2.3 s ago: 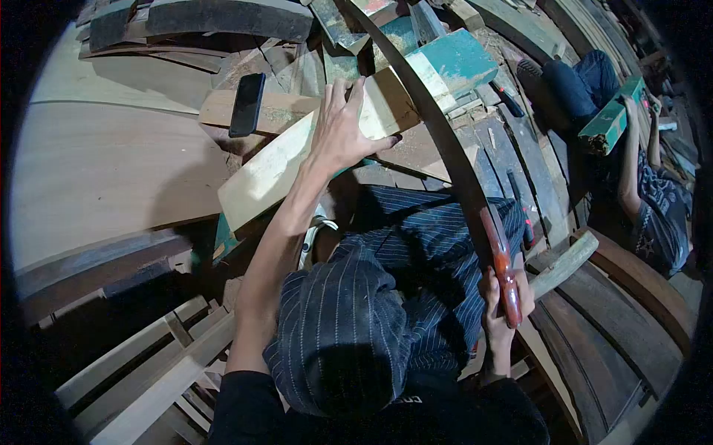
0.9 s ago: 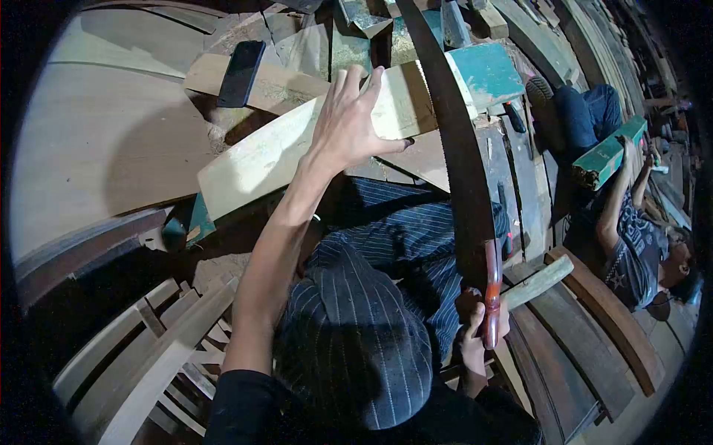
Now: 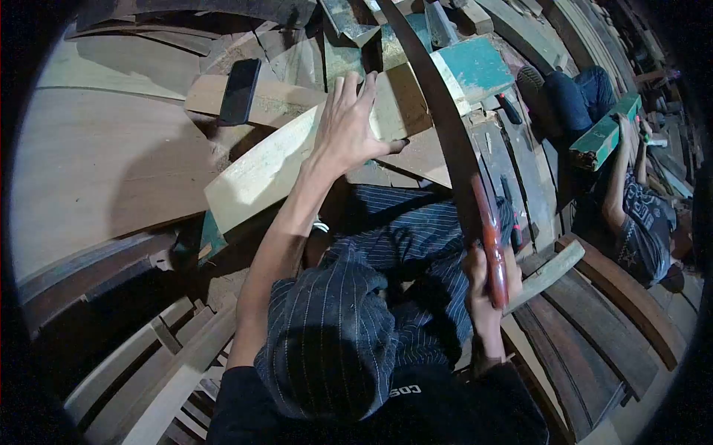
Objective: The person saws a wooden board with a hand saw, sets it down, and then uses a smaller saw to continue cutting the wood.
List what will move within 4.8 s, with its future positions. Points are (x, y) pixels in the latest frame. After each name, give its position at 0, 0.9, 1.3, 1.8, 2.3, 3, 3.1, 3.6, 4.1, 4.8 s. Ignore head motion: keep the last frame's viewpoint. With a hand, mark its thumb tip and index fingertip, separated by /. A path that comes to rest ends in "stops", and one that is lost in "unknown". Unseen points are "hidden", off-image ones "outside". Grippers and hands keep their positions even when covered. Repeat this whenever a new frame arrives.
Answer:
hand saw with red-brown handle: (458, 151) (463, 176) (461, 170) (468, 166) (457, 153) (455, 151) (454, 148) (443, 84) (461, 162) (461, 150)
pale curved wooden board with teal edge: (329, 139) (329, 137) (323, 133) (323, 133) (323, 133) (322, 139) (321, 135) (319, 135) (319, 133) (313, 138)
left hand: (395, 145)/(368, 75) (396, 135)/(367, 71) (375, 189)/(410, 137) unknown
right hand: (471, 250)/(480, 253) (487, 280)/(491, 280) (485, 277)/(493, 277) (486, 274)/(493, 274) (487, 270)/(490, 274) (486, 271)/(489, 275) (487, 266)/(489, 270) (472, 168)/(477, 176) (491, 277)/(494, 279) (499, 251)/(502, 257)

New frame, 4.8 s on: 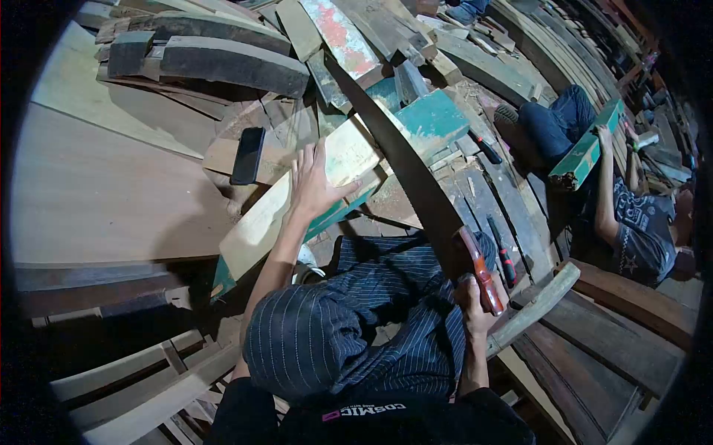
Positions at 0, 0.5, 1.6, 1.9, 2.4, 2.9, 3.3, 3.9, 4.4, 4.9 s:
hand saw with red-brown handle: (423, 192) (406, 196) (422, 209) (424, 207) (424, 219) (390, 219) (387, 224) (421, 231) (434, 226) (397, 165)
left hand: (356, 185)/(323, 139) (361, 193)/(327, 145) (355, 192)/(322, 146) (354, 191)/(323, 145) (357, 189)/(321, 145) (340, 188)/(321, 147) (341, 191)/(323, 145) (356, 191)/(329, 144) (355, 193)/(327, 144) (344, 189)/(321, 142)
right hand: (468, 277)/(473, 283) (423, 278)/(438, 281) (457, 313)/(470, 314) (461, 313)/(473, 313) (451, 327)/(467, 322) (408, 322)/(423, 320) (416, 321)/(430, 313) (454, 322)/(470, 320) (483, 315)/(487, 316) (414, 231)/(426, 229)

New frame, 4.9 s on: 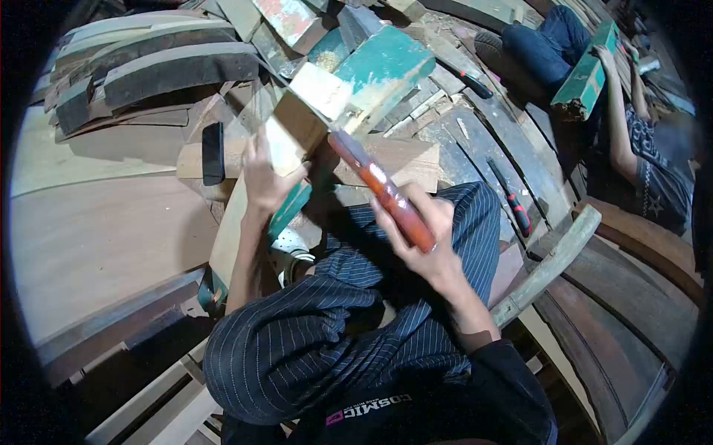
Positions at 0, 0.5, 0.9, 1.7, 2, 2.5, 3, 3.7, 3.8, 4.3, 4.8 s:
hand saw with red-brown handle: (332, 131) (394, 189) (334, 146) (338, 164) (380, 180) (299, 124) (377, 186) (387, 163) (396, 162) (393, 160) (400, 161)
right hand: (373, 209)/(389, 203) (452, 300)/(468, 296) (375, 227)/(391, 225) (383, 258)/(398, 259) (438, 309)/(455, 311) (345, 199)/(363, 199) (434, 312)/(450, 314) (460, 267)/(472, 264) (464, 284)/(481, 273) (447, 272)/(465, 269) (460, 261)/(471, 259)

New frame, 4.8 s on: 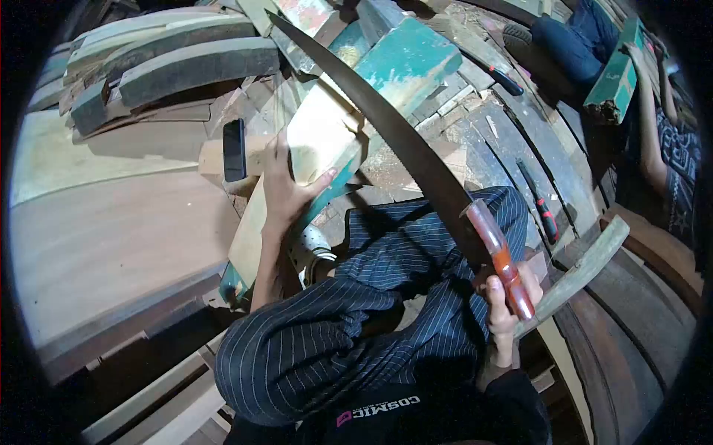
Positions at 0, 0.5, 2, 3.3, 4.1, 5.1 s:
hand saw with red-brown handle: (423, 167) (419, 167) (368, 199) (373, 196) (406, 197) (406, 179)
right hand: (480, 278)/(492, 275) (483, 273)/(493, 267) (425, 309)/(450, 296) (418, 313)/(446, 299) (449, 312)/(467, 303) (421, 323)/(442, 320)

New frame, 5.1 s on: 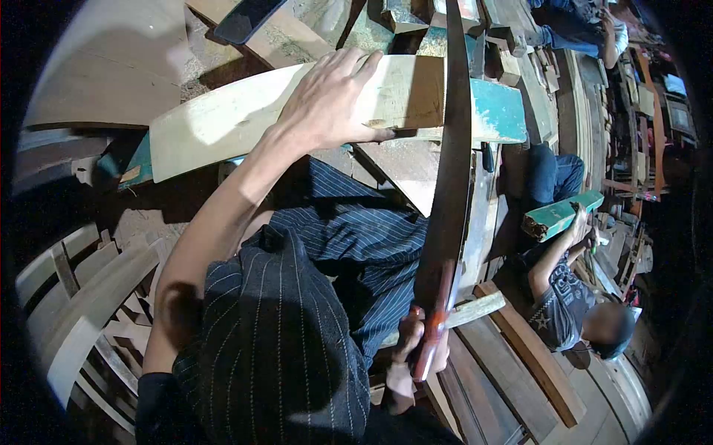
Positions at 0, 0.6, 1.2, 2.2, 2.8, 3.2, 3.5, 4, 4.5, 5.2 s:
hand saw with red-brown handle: (450, 195) (434, 200) (408, 185) (375, 174) (367, 173) (408, 184) (426, 197) (455, 161) (435, 203) (466, 181)
pale curved wooden board with teal edge: (306, 106) (316, 107) (342, 97) (363, 90) (363, 97) (359, 94) (339, 96) (313, 101) (323, 112) (321, 109)
left hand: (383, 129)/(375, 52) (370, 122)/(375, 52) (367, 133)/(380, 53) (369, 136)/(381, 53) (372, 137)/(385, 55) (376, 136)/(384, 54) (378, 132)/(385, 55) (371, 128)/(372, 48) (374, 153)/(382, 74) (390, 149)/(392, 63)
right hand: (407, 319)/(414, 319) (395, 309)/(406, 310) (404, 313)/(412, 305) (395, 332)/(408, 310) (399, 327)/(407, 304) (416, 325)/(418, 308) (413, 338)/(417, 326) (447, 274)/(441, 275) (401, 321)/(411, 331) (427, 325)/(423, 327)

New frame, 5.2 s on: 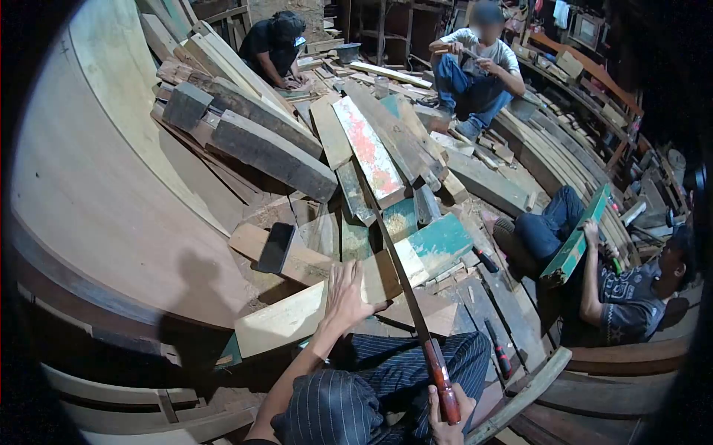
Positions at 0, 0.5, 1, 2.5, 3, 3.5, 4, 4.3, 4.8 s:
hand saw with red-brown handle: (410, 300) (405, 290) (413, 303) (406, 289) (421, 327) (427, 330) (420, 316) (421, 318) (425, 329)
left hand: (383, 306)/(358, 258) (371, 298)/(351, 256) (373, 306)/(354, 257) (364, 300)/(350, 253) (371, 309)/(357, 260) (372, 303)/(355, 259) stops
right hand: (430, 388)/(436, 393) (412, 345)/(419, 352) (424, 369)/(433, 371) (414, 345)/(421, 348) (433, 397)/(440, 395) (443, 417)/(449, 411) (435, 389)/(441, 384) (432, 391)/(436, 385) (444, 418)/(445, 414)

